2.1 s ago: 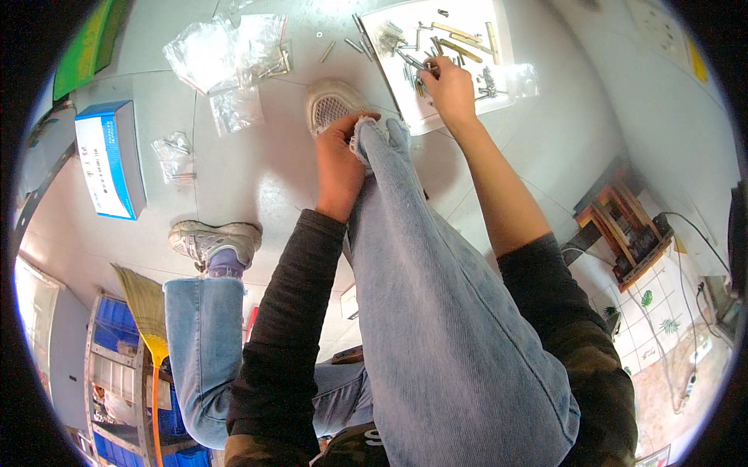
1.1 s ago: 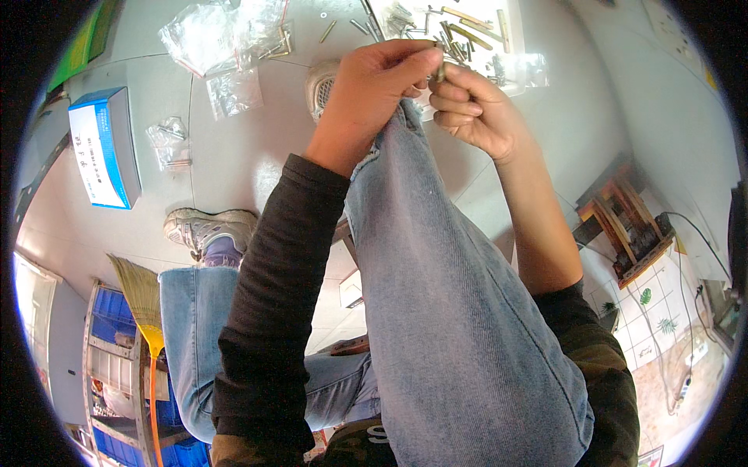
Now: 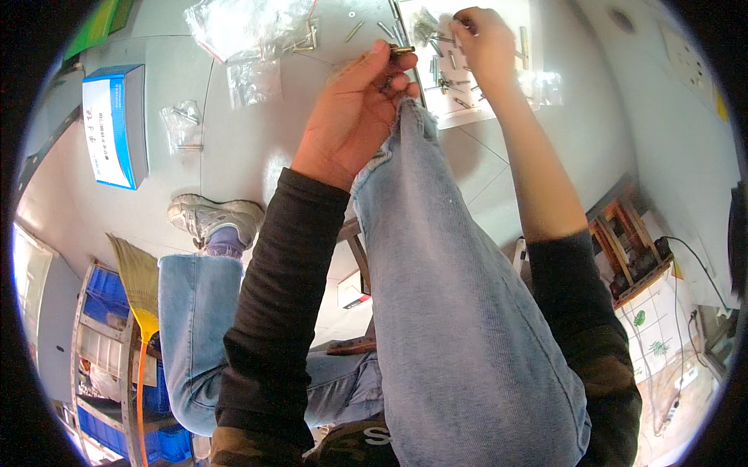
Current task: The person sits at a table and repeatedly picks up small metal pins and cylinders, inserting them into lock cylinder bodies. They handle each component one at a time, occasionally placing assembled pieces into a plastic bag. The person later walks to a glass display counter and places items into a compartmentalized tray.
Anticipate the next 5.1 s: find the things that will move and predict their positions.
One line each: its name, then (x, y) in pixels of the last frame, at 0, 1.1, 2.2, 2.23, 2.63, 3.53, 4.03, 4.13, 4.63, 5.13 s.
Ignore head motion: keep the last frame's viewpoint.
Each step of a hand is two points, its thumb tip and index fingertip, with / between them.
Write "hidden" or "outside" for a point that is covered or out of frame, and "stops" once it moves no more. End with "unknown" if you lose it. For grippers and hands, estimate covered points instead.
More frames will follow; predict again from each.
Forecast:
short brass threaded sleeve: (402, 50) (408, 54) (439, 41) (439, 41) (420, 42) (372, 56) (390, 50) stops
long silver screw: hidden (450, 66) (462, 82) (462, 82) (444, 74) (439, 89) (434, 105) (444, 108) hidden hidden
left hand: (372, 43)/(399, 52) (416, 54)/(422, 53) (441, 55)/(462, 41) (441, 54)/(462, 40) (423, 50)/(435, 40) (378, 61)/(372, 58) (352, 87)/(363, 71) (353, 97)/(367, 77) (349, 94)/(368, 74) (395, 86)/(407, 79)
right hand: (452, 21)/(459, 17) (481, 71)/(471, 79) (483, 74)/(470, 116) (484, 75)/(469, 116) (468, 77)/(458, 101) (437, 94)/(446, 100) (441, 107)/(448, 113) (450, 112)/(456, 117) (486, 71)/(487, 68) (469, 74)/(472, 76)

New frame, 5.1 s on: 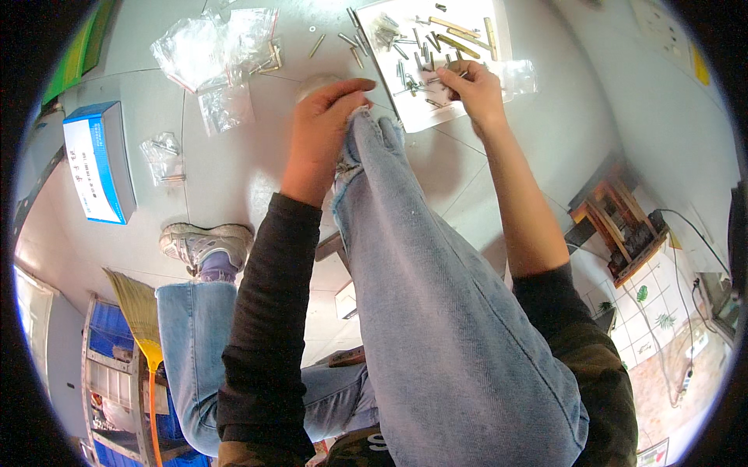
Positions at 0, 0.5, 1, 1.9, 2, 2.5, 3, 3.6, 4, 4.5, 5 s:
long silver screw: hidden hidden (441, 85) (431, 88) (434, 87) (431, 83) (424, 89) (443, 78) hidden hidden hidden
silver threaded sleeve: (451, 72) (402, 87) (414, 85) (403, 91) (404, 98) (393, 82) (391, 80) (398, 77) (380, 81) outside hidden
left hand: (360, 96)/(372, 87) (390, 93)/(388, 86) (403, 87)/(408, 82) (396, 94)/(391, 96) (401, 104)/(402, 112) (387, 76)/(409, 85) (395, 80)/(410, 79) (371, 72)/(400, 87) (355, 62)/(380, 79) (320, 57)/(359, 62) (318, 79)/(348, 82)
right hand: (436, 73)/(440, 75) (422, 87)/(407, 84) (454, 77)/(452, 65) (435, 85)/(436, 87) (434, 86)/(437, 84) (438, 86)/(443, 84) (438, 88)/(442, 96) (456, 79)/(441, 80) (379, 84)/(383, 67) outside (483, 15)/(484, 12)

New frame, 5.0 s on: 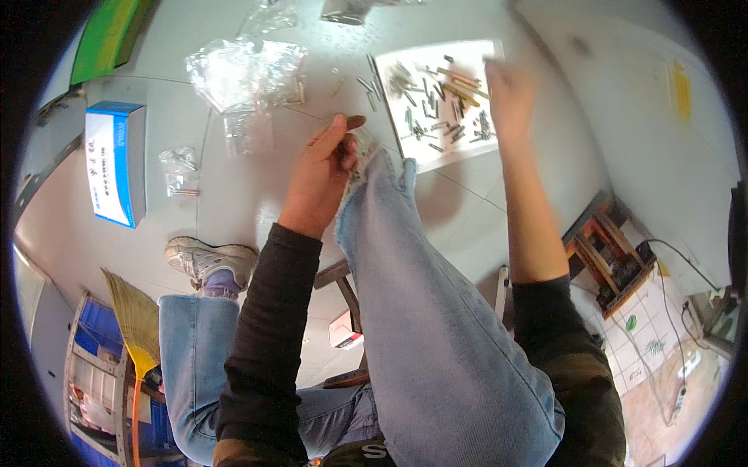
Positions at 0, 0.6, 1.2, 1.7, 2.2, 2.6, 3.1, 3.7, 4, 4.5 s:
small metal sleeve: hidden (435, 102) (437, 121) outside outside hidden hidden hidden hidden hidden
small metal sleeve: hidden hidden hidden hidden hidden hidden (419, 91) (420, 109) (401, 117) outside
left hand: (341, 121)/(365, 125) (362, 136)/(381, 138) (419, 139)/(420, 125) (398, 147)/(400, 144) (394, 148)/(398, 146) (375, 148)/(380, 144) (372, 155)/(377, 153) (404, 130)/(404, 109) (385, 106)/(388, 99) (358, 109)/(373, 105)
right hand: (486, 69)/(487, 64) (428, 105)/(437, 101) (436, 128)/(440, 117) outside outside (434, 1)/outside (419, 98)/(424, 90) (416, 119)/(421, 106) (406, 127)/(413, 104) outside

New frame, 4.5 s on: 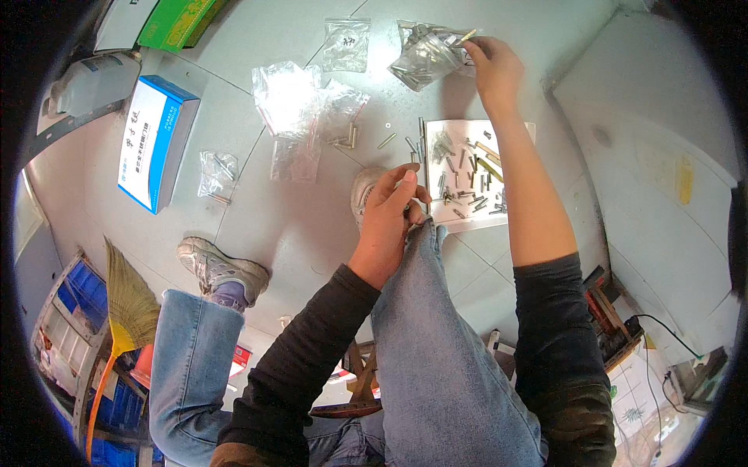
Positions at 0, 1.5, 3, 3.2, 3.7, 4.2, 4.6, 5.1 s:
small metal sleeve: hidden (460, 167) (444, 51) (452, 47) hidden hidden hidden hidden
left hand: (410, 172)/(421, 169) (397, 187)/(406, 182) (418, 196)/(426, 192) (414, 197)/(423, 193) (408, 196)/(417, 191) (402, 197)/(409, 192) (391, 211)/(398, 205) (404, 235)/(403, 230)
right hand: (467, 43)/(473, 42) (462, 169)/(456, 168) (449, 52)/(445, 44) (455, 48)/(452, 42) (457, 49)/(454, 45) (480, 64)/(476, 58) (500, 193)/(500, 193) (476, 200)/(482, 202)

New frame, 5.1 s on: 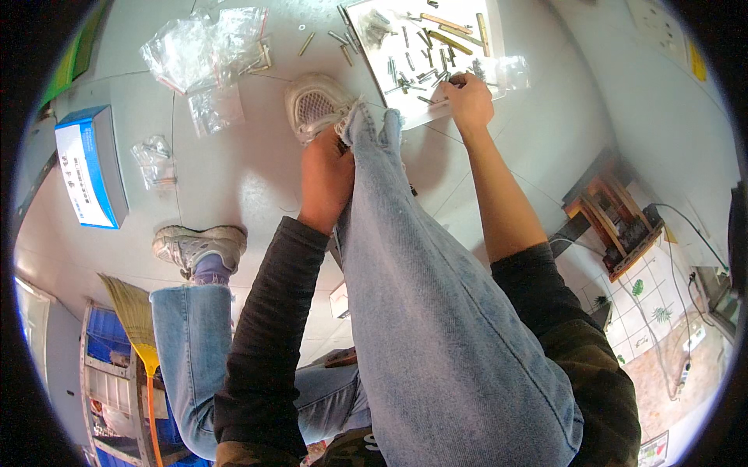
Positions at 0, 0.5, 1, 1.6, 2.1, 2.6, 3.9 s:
small metal sleeve: hidden hidden (420, 74) (444, 52) outside outside hidden
left hand: (358, 140)/(357, 136) (356, 140)/(353, 137) (354, 137)/(352, 133) (343, 128)/(350, 109) (344, 144)/(351, 122) (348, 138)/(351, 122) (333, 142)/(337, 114)
right hand: (445, 83)/(453, 84) (426, 78)/(438, 79) (416, 77)/(430, 72) (434, 62)/(446, 55) outside outside (429, 65)/(439, 51)

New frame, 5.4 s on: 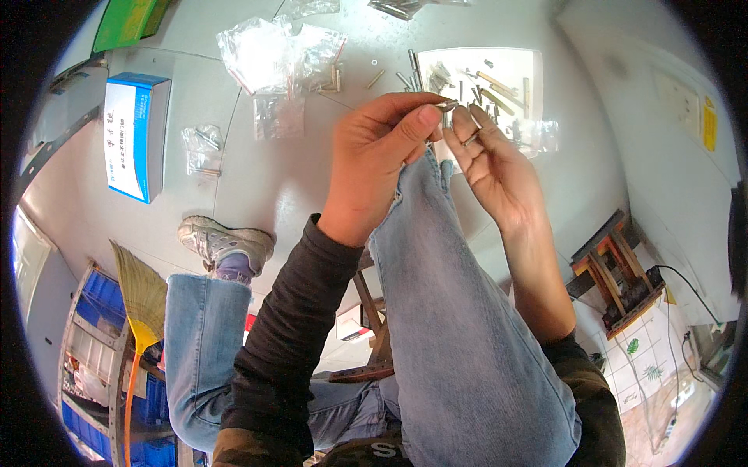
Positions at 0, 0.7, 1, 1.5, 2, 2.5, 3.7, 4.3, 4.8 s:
slim steel threaded sleeve: (445, 105) (454, 122) (457, 126) (458, 127) (460, 132) (432, 109) hidden hidden hidden
short silver screw: (471, 137) (496, 135) (486, 130) (478, 130) (480, 134) hidden hidden hidden hidden
left hand: (428, 109)/(437, 97) (460, 132)/(460, 112) (457, 139)/(456, 118) (453, 136)/(454, 123) (451, 136)/(452, 131) (430, 114)/(435, 88) (398, 172)/(401, 155) (401, 163)/(398, 148) (398, 168)/(399, 150)
right hand: (489, 118)/(475, 104) (511, 138)/(501, 115) (505, 140)/(498, 126) (500, 143)/(492, 128) (498, 141)/(492, 128) (447, 105)/(431, 108) outside (481, 127)/(492, 126) (458, 142)/(466, 132)

